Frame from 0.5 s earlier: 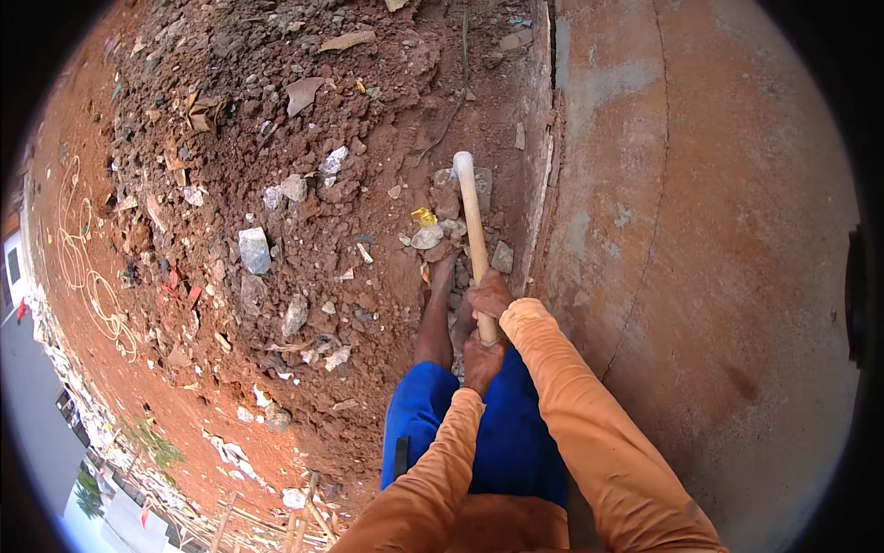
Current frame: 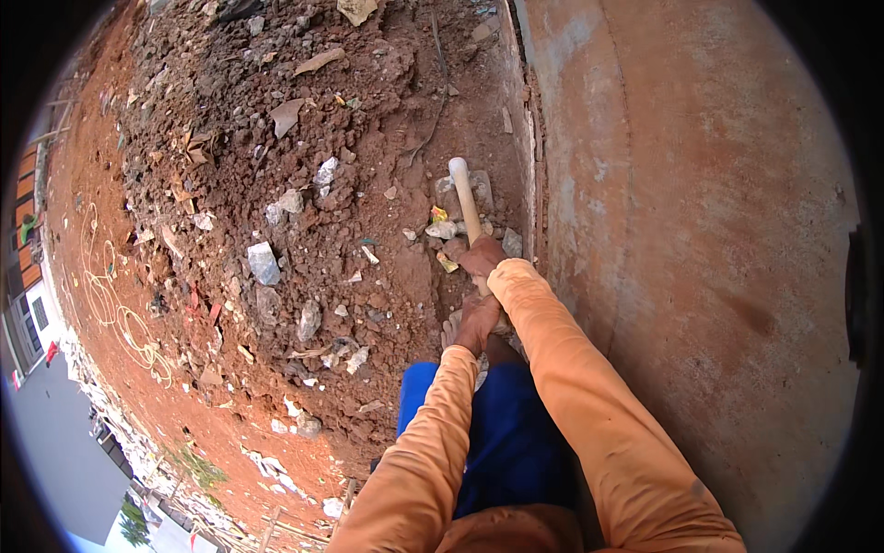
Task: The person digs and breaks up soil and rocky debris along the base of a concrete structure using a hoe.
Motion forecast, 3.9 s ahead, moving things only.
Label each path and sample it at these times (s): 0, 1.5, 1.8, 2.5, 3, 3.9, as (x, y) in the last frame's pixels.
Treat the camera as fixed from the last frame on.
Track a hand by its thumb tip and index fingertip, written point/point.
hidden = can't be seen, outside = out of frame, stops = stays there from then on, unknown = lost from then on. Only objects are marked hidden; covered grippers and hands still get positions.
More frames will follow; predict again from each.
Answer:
hoe with wooden handle: (471, 221) (308, 457) (461, 247) (511, 263) (516, 290) (370, 413)
left hand: (501, 294)/(501, 294) outside (463, 391)/(458, 379) (544, 375)/(538, 373) (534, 377)/(527, 379) (352, 537)/(343, 525)
right hand: (452, 258)/(473, 261) (280, 488)/(284, 482) (441, 269)/(448, 262) (523, 326)/(528, 322) (513, 341)/(519, 335) (348, 424)/(351, 419)

